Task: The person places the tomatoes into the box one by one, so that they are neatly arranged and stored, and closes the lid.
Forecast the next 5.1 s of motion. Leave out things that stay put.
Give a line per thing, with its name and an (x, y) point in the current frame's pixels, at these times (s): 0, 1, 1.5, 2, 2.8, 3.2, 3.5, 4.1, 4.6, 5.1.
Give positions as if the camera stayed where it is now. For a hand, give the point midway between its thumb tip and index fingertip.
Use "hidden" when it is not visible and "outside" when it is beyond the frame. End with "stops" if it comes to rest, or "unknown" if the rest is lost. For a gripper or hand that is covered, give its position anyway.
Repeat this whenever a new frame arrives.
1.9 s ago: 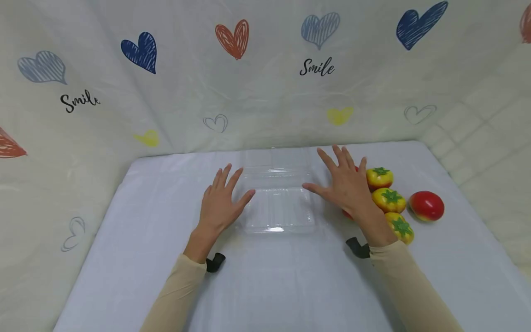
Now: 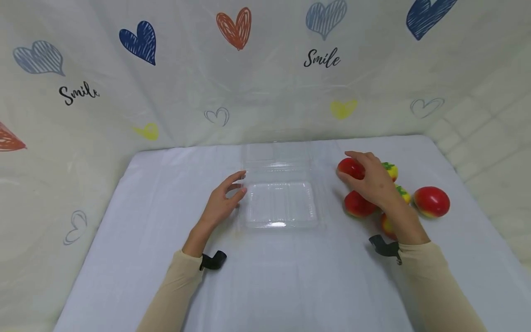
red and yellow tomato: (351, 170) (351, 169) (346, 172) (343, 172) (329, 162) (319, 162) (313, 165) (302, 169) (291, 174) (285, 179)
right hand: (350, 164) (358, 167) (353, 172) (351, 171) (338, 162) (329, 162) (322, 165) (311, 171) (302, 176) (295, 180)

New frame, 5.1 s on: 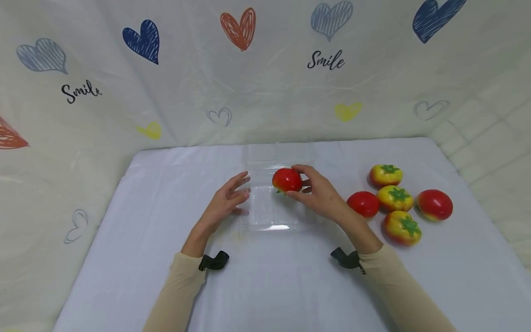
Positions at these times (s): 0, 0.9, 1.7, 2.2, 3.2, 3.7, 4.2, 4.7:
red and yellow tomato: (287, 181) (277, 186) (269, 190) (262, 190) stops
right hand: (297, 182) (288, 188) (279, 190) (275, 192) (276, 191) (287, 187) (300, 183) (313, 181)

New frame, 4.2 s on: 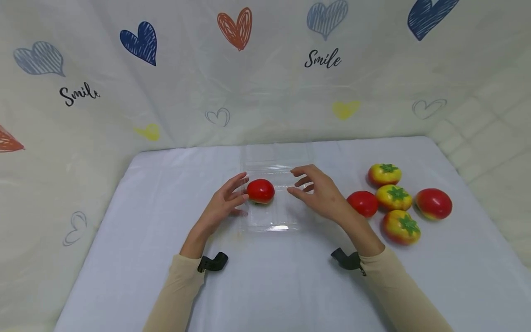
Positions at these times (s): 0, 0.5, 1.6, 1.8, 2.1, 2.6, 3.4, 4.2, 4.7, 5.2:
red and yellow tomato: (362, 205) (362, 205) (362, 205) (362, 205) (362, 205) (362, 205) (360, 208) (349, 199) (342, 190) (338, 186)
right hand: (298, 182) (311, 180) (338, 181) (342, 182) (350, 183) (358, 187) (364, 207) (357, 198) (350, 187) (346, 182)

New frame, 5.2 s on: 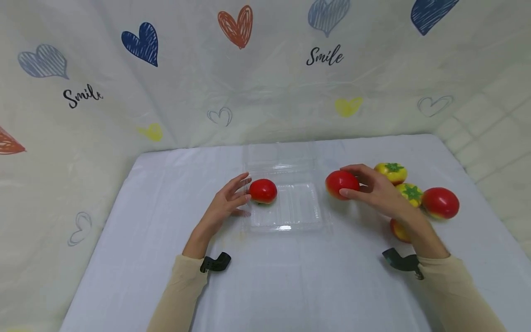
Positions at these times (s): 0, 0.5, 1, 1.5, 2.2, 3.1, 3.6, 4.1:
red and yellow tomato: (342, 184) (336, 181) (335, 175) (326, 174) (307, 178) (295, 184) stops
right hand: (350, 180) (345, 179) (340, 171) (332, 172) (312, 178) (300, 184) (298, 185) (294, 184)

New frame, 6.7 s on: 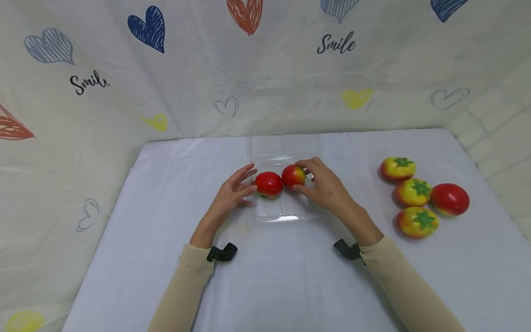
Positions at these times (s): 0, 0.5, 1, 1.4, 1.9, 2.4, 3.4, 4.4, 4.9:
right hand: (302, 177) (303, 178) (303, 181) (304, 186) (320, 172) (349, 164) (381, 157) (399, 164) (404, 160)

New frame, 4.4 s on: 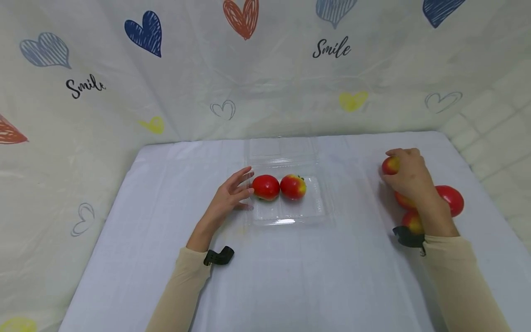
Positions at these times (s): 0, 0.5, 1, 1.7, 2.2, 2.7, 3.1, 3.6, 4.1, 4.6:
red and yellow tomato: (397, 167) (395, 166) (386, 161) (358, 164) (346, 166) (336, 168) (329, 170) (320, 174) (314, 179) (303, 182)
right hand: (395, 167) (400, 162) (395, 155) (365, 159) (354, 163) (344, 166) (337, 170) (328, 174) (321, 181) (323, 182)

